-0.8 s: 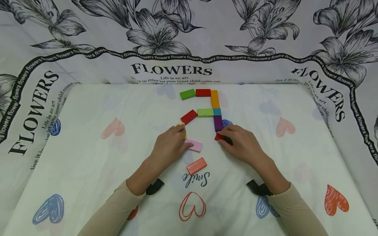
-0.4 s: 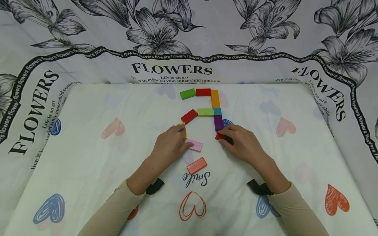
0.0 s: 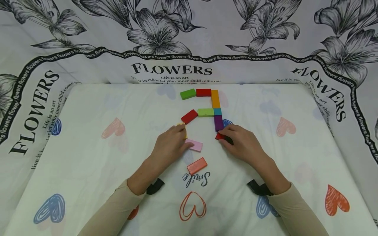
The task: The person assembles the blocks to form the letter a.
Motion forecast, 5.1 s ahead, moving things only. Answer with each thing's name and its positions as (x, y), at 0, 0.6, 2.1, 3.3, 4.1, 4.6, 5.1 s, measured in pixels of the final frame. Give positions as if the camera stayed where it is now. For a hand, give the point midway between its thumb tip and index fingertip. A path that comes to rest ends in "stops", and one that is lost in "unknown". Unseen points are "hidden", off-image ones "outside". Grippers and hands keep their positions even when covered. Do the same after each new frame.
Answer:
salmon-orange rectangular block: (197, 166) (197, 166) (199, 163) (210, 147) stops
right hand: (215, 138) (216, 139) (194, 167) (206, 150) stops

